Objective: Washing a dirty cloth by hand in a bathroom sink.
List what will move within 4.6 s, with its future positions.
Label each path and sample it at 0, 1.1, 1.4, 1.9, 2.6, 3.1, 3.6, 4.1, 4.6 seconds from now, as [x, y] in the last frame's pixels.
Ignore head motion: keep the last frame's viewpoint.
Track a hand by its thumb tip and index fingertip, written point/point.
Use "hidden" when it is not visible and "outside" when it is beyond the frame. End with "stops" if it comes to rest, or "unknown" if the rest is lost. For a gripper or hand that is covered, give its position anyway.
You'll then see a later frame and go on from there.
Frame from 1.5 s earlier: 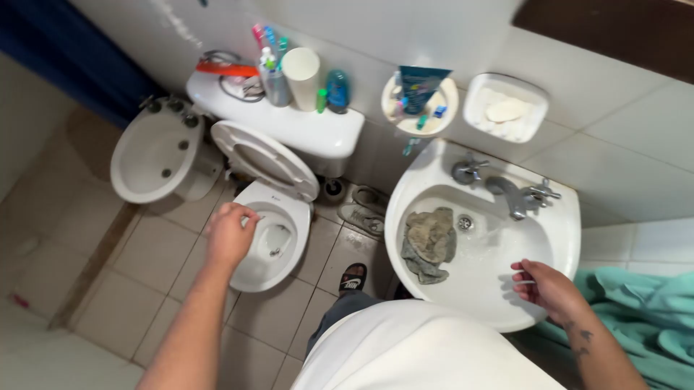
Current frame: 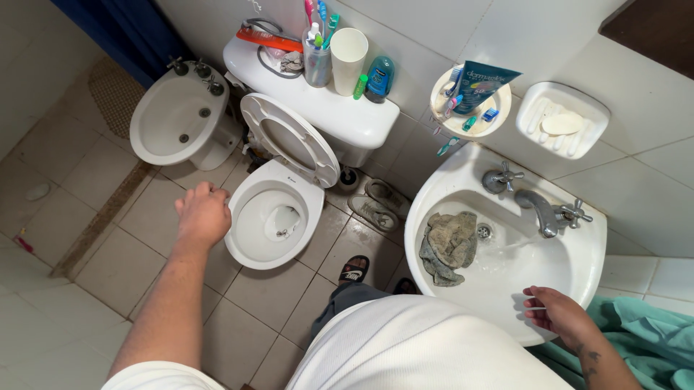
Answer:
dirty grey cloth: [448, 246] [448, 246] [443, 239] [477, 229] [481, 236] [455, 229] [452, 229] [484, 257] [464, 259]
left hand: [223, 209]/[225, 197] [349, 239]/[350, 228] [356, 244]/[356, 234] [357, 246]/[359, 233] [407, 220]/[386, 212] [404, 224]/[387, 214] stops
right hand: [537, 290]/[524, 295] [434, 281]/[445, 270] [439, 269]/[446, 269] [534, 242]/[537, 241] [524, 257]/[528, 250] [428, 247]/[443, 213] [444, 224]/[454, 214] [496, 260]/[504, 224] [454, 261]/[472, 247]

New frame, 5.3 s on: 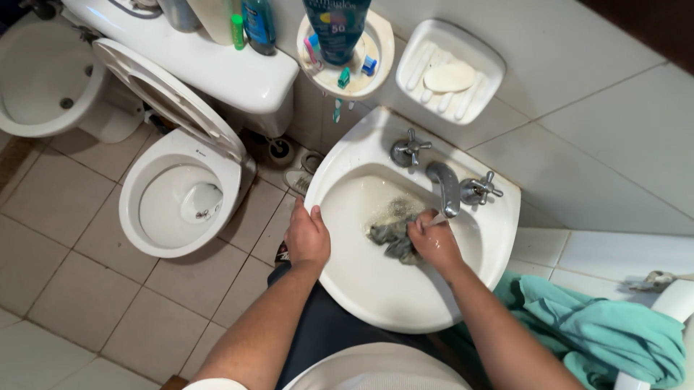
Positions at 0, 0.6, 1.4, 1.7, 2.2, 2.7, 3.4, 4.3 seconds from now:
dirty grey cloth: [397, 237] [384, 225] [404, 250] [394, 247] [399, 253] [399, 244] [394, 240] [394, 241]
right hand: [407, 227]/[420, 233] [368, 240]/[387, 215] [409, 234]/[427, 236] [372, 262]/[395, 226] [386, 229]/[401, 232] [399, 231]/[414, 227] [385, 240]/[411, 220] [384, 242]/[411, 222]

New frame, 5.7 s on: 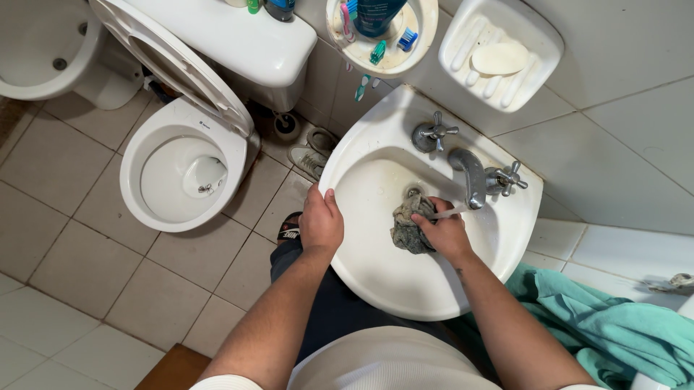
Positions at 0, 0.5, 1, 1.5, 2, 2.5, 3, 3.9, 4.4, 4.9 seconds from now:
dirty grey cloth: [411, 226] [411, 226] [412, 227] [413, 226] [413, 226] [412, 226] [412, 226] [405, 243] [396, 242] [393, 239]
right hand: [412, 220]/[428, 203] [410, 220]/[427, 204] [410, 218]/[428, 204] [411, 220]/[428, 203] [410, 220]/[428, 204] [409, 220]/[427, 203] [409, 221]/[428, 202] [381, 246]/[409, 221] [381, 248]/[411, 243] [383, 235]/[408, 239]

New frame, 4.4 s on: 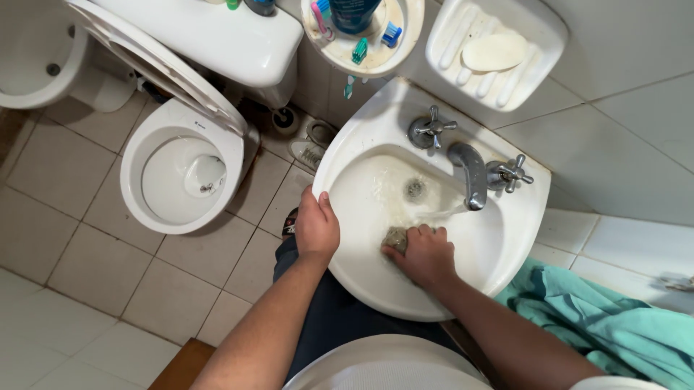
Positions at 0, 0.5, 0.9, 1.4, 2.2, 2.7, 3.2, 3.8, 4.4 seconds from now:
dirty grey cloth: [398, 242] [395, 239] [398, 242] [406, 251] [412, 253] stops
right hand: [382, 250]/[413, 242] [384, 236]/[410, 238] [383, 244]/[411, 238] [411, 227]/[424, 220] [422, 185]/[410, 189] [443, 235]/[441, 232] [450, 252]/[448, 240] [445, 256]/[445, 243] [445, 255]/[445, 241]

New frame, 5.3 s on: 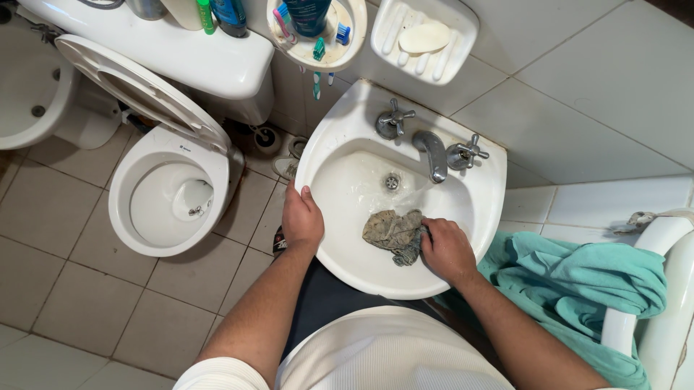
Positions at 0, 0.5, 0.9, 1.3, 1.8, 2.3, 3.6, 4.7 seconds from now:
dirty grey cloth: [395, 235] [395, 235] [395, 227] [394, 215] [393, 214] [392, 213] [393, 213] [400, 209]
right hand: [424, 235]/[424, 224] [425, 234]/[423, 223] [423, 221]/[420, 209] [419, 202]/[423, 199] [413, 201]/[415, 198] [413, 198]/[410, 194] [416, 199]/[414, 193] [437, 199]/[443, 195]

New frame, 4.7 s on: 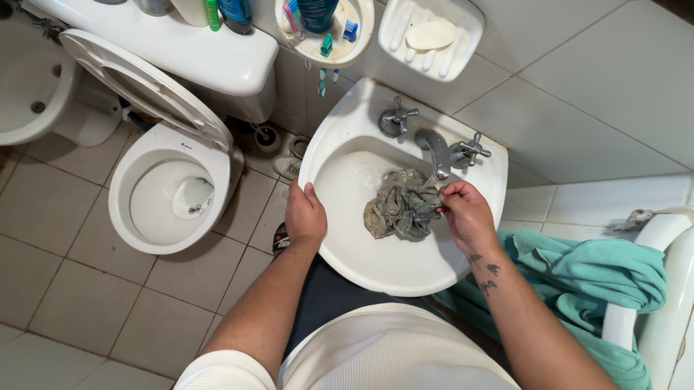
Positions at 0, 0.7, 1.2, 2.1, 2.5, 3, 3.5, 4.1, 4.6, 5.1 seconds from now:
dirty grey cloth: [402, 206] [402, 207] [402, 208] [401, 199] [397, 194] [398, 192] [396, 192] [397, 192] [405, 198] [416, 208]
right hand: [439, 196]/[445, 192] [439, 201]/[446, 196] [441, 201]/[446, 196] [444, 198]/[443, 194] [439, 191]/[439, 187] [439, 190]/[440, 186] [438, 189]/[441, 185] [439, 190]/[442, 186] [457, 199]/[457, 195] [484, 215]/[478, 211]

